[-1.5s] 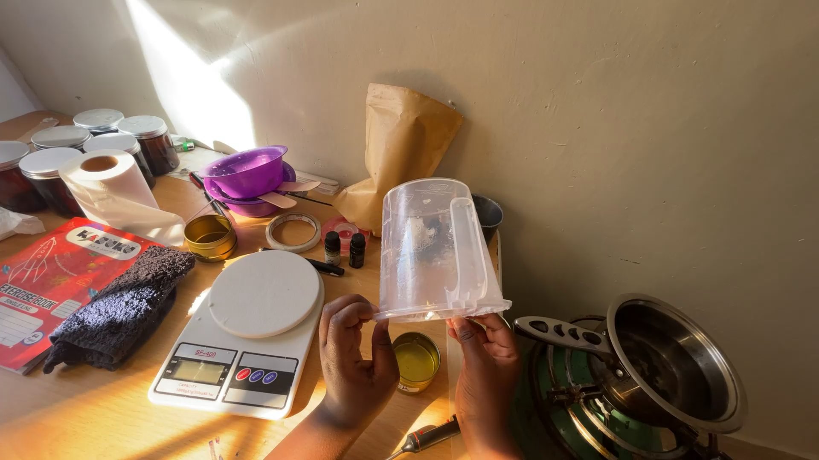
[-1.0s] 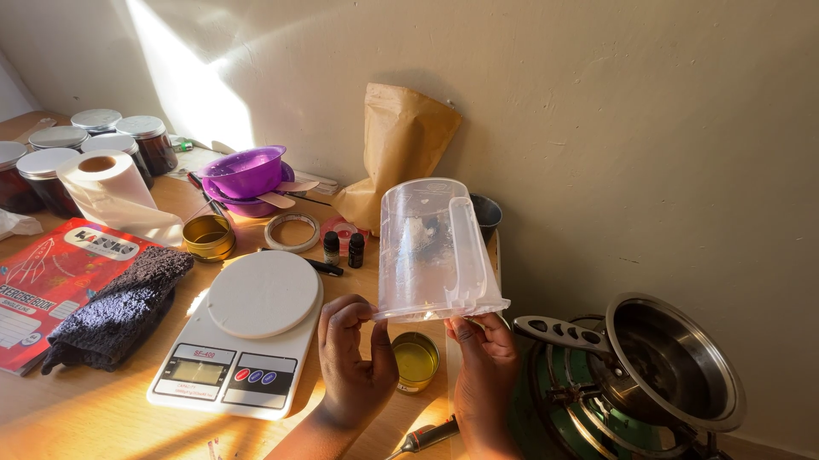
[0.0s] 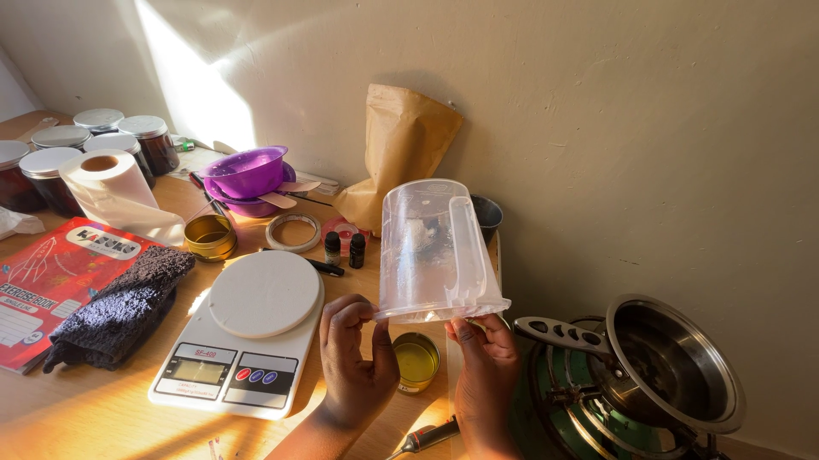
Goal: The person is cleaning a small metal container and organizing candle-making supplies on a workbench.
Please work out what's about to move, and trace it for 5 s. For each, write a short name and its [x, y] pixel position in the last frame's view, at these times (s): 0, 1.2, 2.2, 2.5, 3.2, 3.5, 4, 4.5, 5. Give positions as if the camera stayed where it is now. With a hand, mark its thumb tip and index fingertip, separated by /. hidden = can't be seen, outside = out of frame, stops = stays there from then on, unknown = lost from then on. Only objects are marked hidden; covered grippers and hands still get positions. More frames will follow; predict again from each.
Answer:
clear plastic measuring jug: [435, 253] [436, 254] [435, 253] [435, 253] [435, 254] [435, 254] [431, 256] [413, 267] [381, 263]
left hand: [376, 321]/[373, 313] [377, 322]/[373, 314] [377, 322]/[374, 313] [377, 322]/[374, 314] [376, 322]/[372, 313] [376, 319]/[373, 311] [378, 314]/[370, 291] [368, 298]/[351, 272] [343, 295]/[324, 261]
right hand: [459, 321]/[466, 316] [459, 322]/[465, 317] [460, 322]/[466, 316] [461, 322]/[465, 319] [460, 323]/[466, 316] [459, 323]/[465, 318] [459, 322]/[467, 316] [448, 321]/[458, 300] [447, 324]/[439, 296]

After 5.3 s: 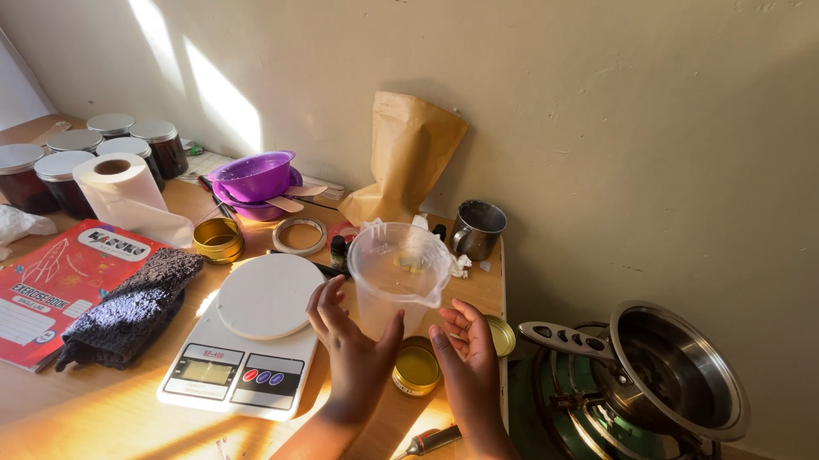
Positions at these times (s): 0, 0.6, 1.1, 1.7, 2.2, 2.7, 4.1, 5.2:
small gold tin of yellow wax: [416, 365] [416, 365] [416, 365] [415, 362] [411, 359] [423, 331] [445, 277] [444, 274]
left hand: [398, 318]/[344, 281] [378, 309]/[332, 286] [372, 322]/[368, 315] [370, 311]/[366, 346] [367, 308]/[365, 342] stops
right hand: [437, 332]/[452, 302] [450, 352]/[452, 316] [442, 352]/[450, 323] [408, 394]/[425, 333] [405, 393]/[425, 331] [417, 363]/[444, 309] [441, 301]/[475, 270] [442, 314]/[485, 268]

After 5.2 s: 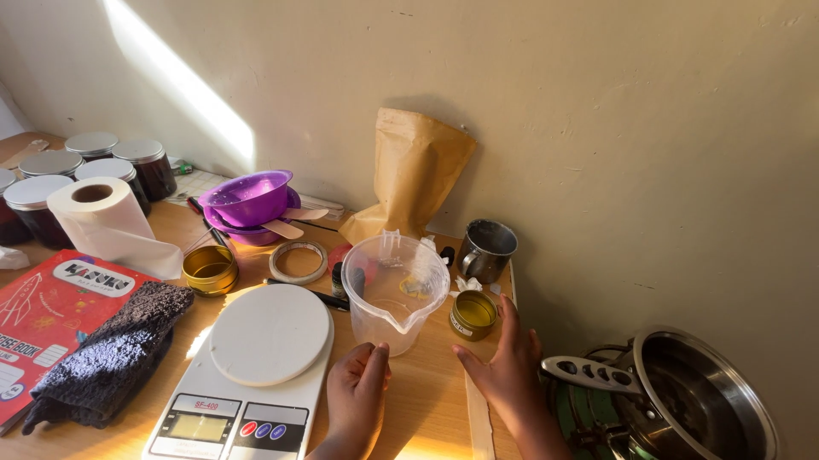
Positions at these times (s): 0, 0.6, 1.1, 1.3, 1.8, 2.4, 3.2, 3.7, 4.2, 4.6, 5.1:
gold tin lid: hidden hidden hidden [493, 368] [476, 345] [486, 316] [477, 297] [478, 305] [473, 305] [472, 305] [461, 301]
right hand: [457, 349]/[502, 297] [468, 353]/[519, 312] [475, 362]/[502, 335] [477, 365]/[502, 339] [452, 359]/[473, 318] [462, 332]/[509, 291] [464, 300]/[496, 272] [461, 313]/[487, 278] [462, 315]/[481, 279] [462, 317]/[479, 283] [446, 303]/[464, 275]

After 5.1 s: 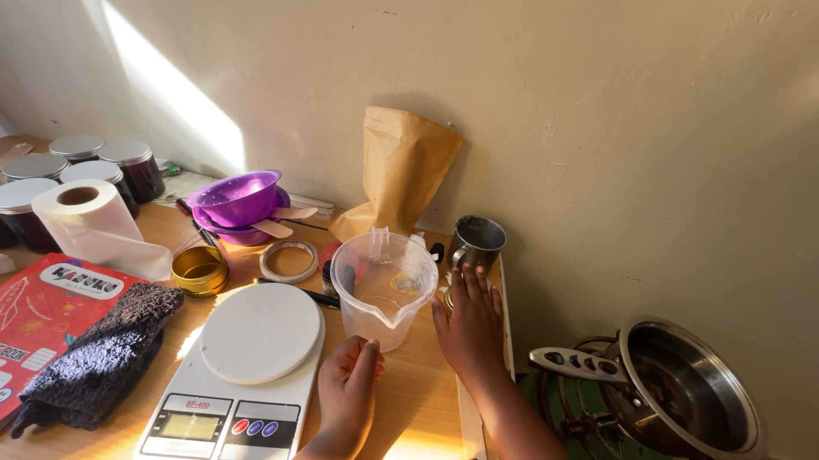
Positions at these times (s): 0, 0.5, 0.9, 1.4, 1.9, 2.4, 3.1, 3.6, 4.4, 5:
white tissue: [455, 280] [455, 280] [455, 280] [455, 280] [455, 280] [455, 280] [449, 286] [445, 291] [437, 376] [414, 382]
left hand: [372, 344]/[376, 371] [373, 343]/[376, 373] [374, 343]/[379, 371] [372, 344]/[379, 371] [382, 346]/[395, 370] [380, 347]/[396, 336] [372, 348]/[380, 386] [402, 356]/[413, 333] [426, 380]/[427, 353] [434, 389]/[446, 357]
right hand: [436, 300]/[454, 272] [438, 297]/[458, 273] [440, 297]/[456, 276] [439, 297]/[456, 276] [438, 297]/[456, 275] [448, 305]/[455, 278] [444, 294]/[424, 295] [465, 344]/[451, 313] [448, 369]/[447, 354] [433, 390]/[417, 380]

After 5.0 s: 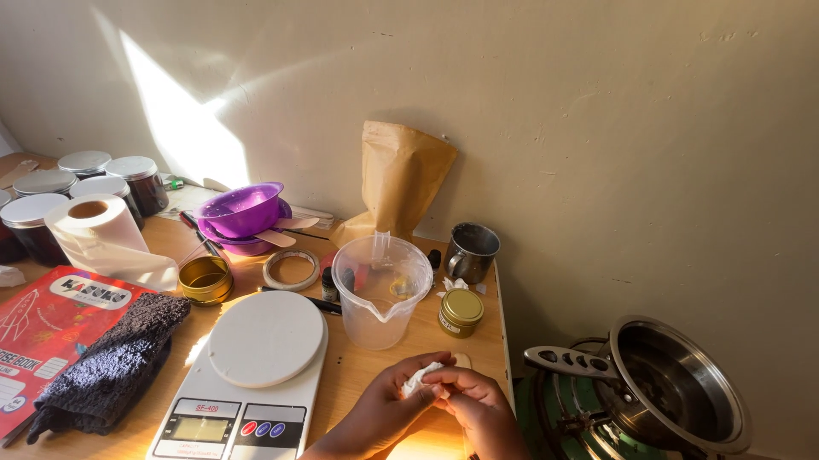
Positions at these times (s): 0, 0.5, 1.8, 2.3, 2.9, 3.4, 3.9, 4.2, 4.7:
white tissue: [421, 379] [414, 374] [397, 365] [398, 370] [399, 369] [397, 369] [417, 363] [417, 371] [463, 383]
long wooden stirring stick: [462, 363] [462, 363] hidden [468, 415] [499, 357] [472, 327] stops
left hand: [440, 386]/[450, 356] [427, 379]/[436, 382] [416, 358]/[399, 383] [416, 363]/[405, 387] [416, 363]/[410, 385] [415, 363]/[410, 385] [408, 366]/[425, 351] [430, 381]/[429, 352] [418, 361]/[409, 381]
right hand: [439, 389]/[423, 380] [443, 392]/[431, 363] unknown

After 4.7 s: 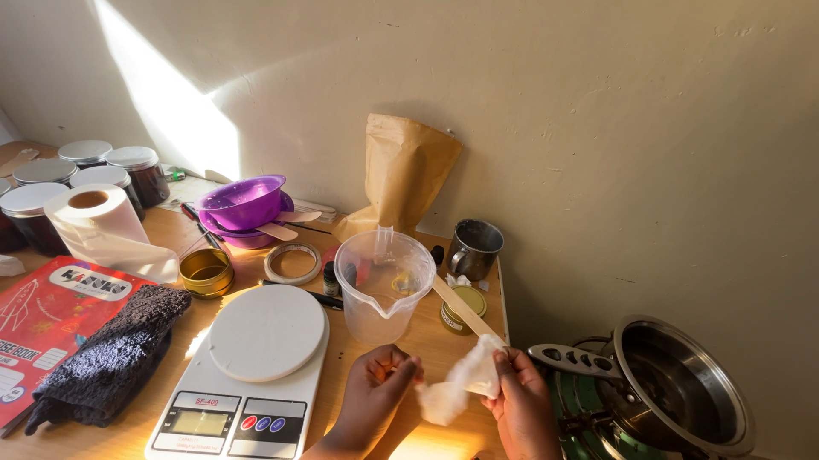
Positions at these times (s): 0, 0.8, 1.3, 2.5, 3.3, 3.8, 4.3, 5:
white tissue: [463, 381] [447, 380] [480, 365] [440, 355] [476, 384] [482, 397] [457, 354] [421, 388]
black probe thermometer: outside outside outside outside outside [456, 421] [401, 361] [385, 356]
left hand: [419, 358]/[410, 378] [420, 359]/[401, 388] [413, 347]/[411, 372] [431, 374]/[443, 351] [472, 457]/[471, 430] [449, 433]/[448, 429] [396, 352]/[397, 366] [376, 348]/[375, 368]
right hand: [496, 357]/[490, 361] [485, 362]/[474, 348] [560, 363]/[550, 344] [423, 406]/[418, 375] [493, 396]/[482, 376] [488, 427]/[487, 393] [453, 390]/[458, 354] [414, 457]/[418, 387]

